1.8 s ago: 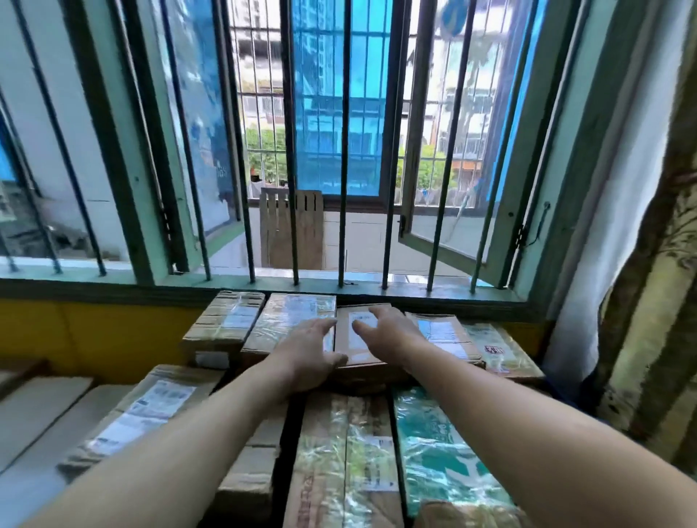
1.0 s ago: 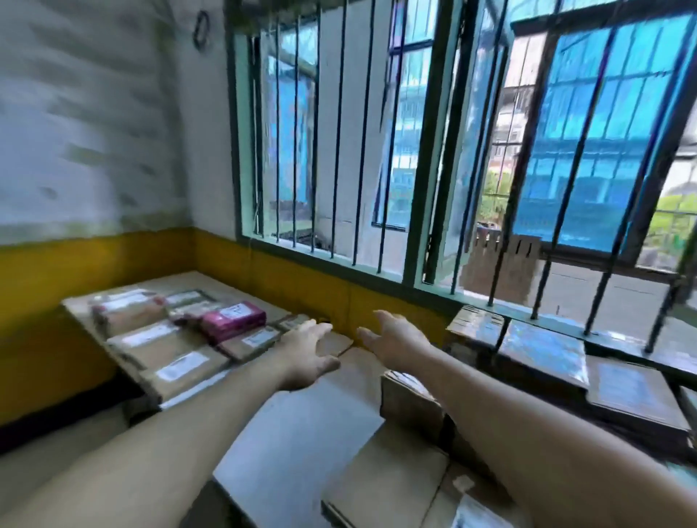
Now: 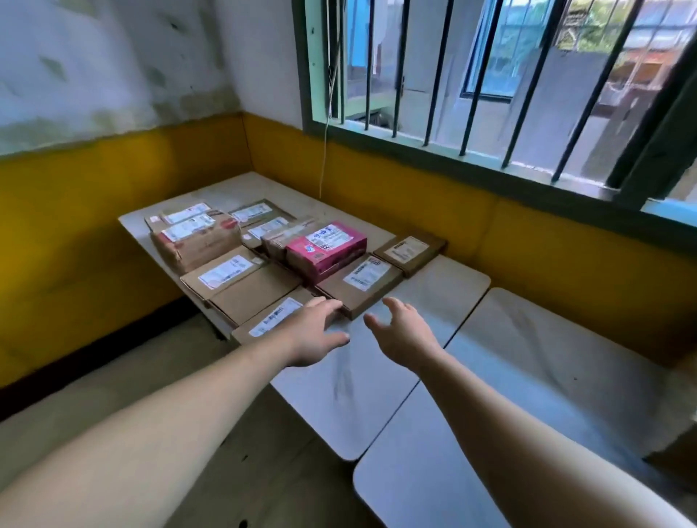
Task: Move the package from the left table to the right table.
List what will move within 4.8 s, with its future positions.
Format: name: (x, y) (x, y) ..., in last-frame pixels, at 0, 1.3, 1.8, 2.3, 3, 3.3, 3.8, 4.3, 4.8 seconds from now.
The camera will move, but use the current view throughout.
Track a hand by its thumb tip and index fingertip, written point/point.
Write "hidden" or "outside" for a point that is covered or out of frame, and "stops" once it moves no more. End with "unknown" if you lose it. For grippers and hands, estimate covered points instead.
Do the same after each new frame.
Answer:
small flat brown box with white shipping label: (409, 251) (408, 246) (417, 232) (392, 199) outside hidden hidden hidden hidden
left hand: (348, 334)/(339, 298) (394, 244)/(395, 236) (404, 234)/(405, 213) (363, 215)/(376, 176) outside unknown
right hand: (364, 309)/(385, 294) (411, 244)/(427, 250) (422, 224)/(446, 234) (393, 205)/(439, 191) unknown

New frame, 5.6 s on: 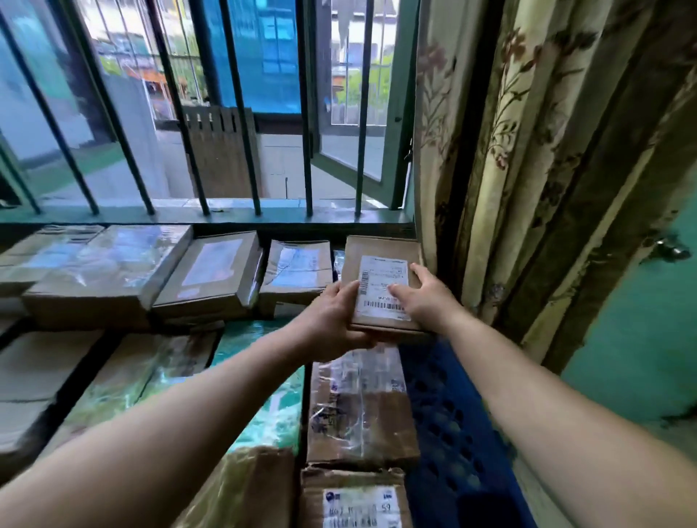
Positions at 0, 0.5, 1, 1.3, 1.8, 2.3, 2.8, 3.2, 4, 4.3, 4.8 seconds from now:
small flat brown box with white shipping label: (383, 285) (358, 269) (362, 270) (368, 263) stops
left hand: (377, 340)/(367, 274) (357, 302)/(344, 268) (266, 299)/(246, 261) (67, 380)/(67, 327) outside outside outside outside outside outside outside
right hand: (389, 285)/(411, 264) (368, 277)/(382, 258) (341, 249)/(361, 228) (178, 280)/(226, 244) outside outside outside unknown

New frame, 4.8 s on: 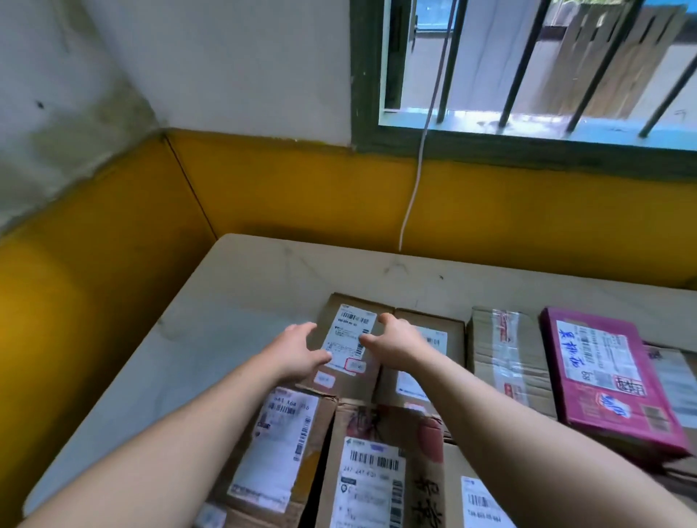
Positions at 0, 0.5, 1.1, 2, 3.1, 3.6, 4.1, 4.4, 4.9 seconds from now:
flat brown box with white label and small red-edged sticker: (346, 345) (349, 343) (362, 296) hidden hidden hidden outside outside outside
left hand: (331, 353)/(313, 322) (335, 352)/(322, 316) (322, 298)/(328, 260) unknown
right hand: (359, 334)/(376, 316) (354, 332)/(372, 322) (378, 278)/(417, 249) unknown

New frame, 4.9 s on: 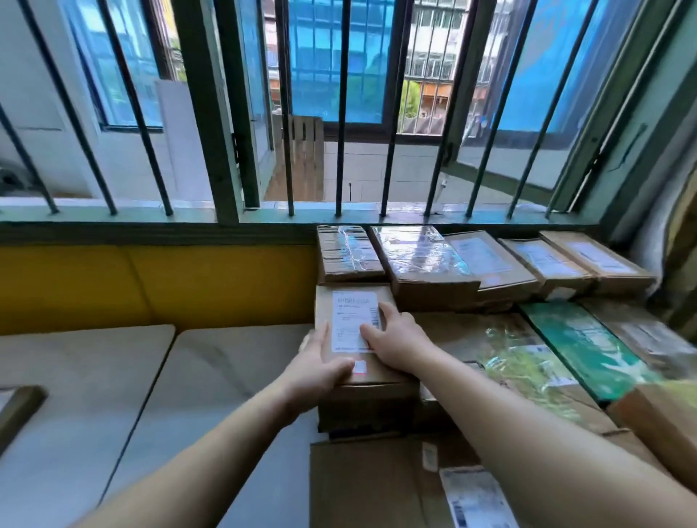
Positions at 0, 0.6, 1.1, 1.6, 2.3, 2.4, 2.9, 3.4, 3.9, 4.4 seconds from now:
left hand: (353, 359)/(327, 315) (236, 369)/(211, 311) outside outside outside outside outside outside outside outside
right hand: (360, 323)/(378, 300) (258, 297)/(287, 265) outside outside outside outside outside outside outside outside

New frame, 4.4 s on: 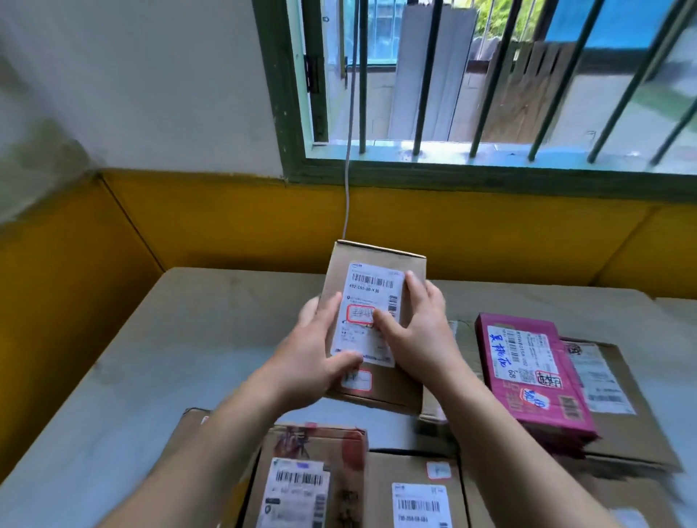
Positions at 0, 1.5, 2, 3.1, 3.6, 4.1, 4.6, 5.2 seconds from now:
flat brown box with red-stamped label and sticker: (372, 324) hidden hidden hidden outside outside outside outside

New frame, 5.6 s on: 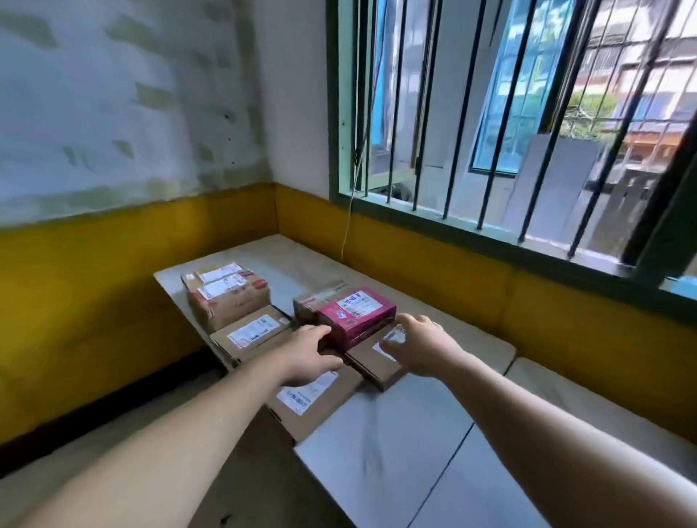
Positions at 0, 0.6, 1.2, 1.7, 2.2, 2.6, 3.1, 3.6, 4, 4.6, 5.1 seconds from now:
cardboard box with red-and-white tape: (319, 299) (319, 299) (319, 299) (319, 299) (325, 299) (327, 287) (311, 242) (276, 257) (216, 462) hidden hidden
left hand: (343, 359)/(329, 323) (270, 293)/(265, 274) (250, 266)/(256, 253) (296, 279)/(304, 272) (309, 293)/(323, 285) (318, 278)/(330, 267) (298, 245)/(307, 222) (257, 258)/(283, 224) (191, 452)/(228, 364) unknown
right hand: (379, 339)/(395, 318) (288, 279)/(304, 268) (278, 269)/(301, 263) (307, 278)/(327, 278) (324, 291)/(351, 295) (328, 284)/(359, 287) (311, 237)/(344, 229) (284, 255)/(316, 245) (230, 462)/outside unknown

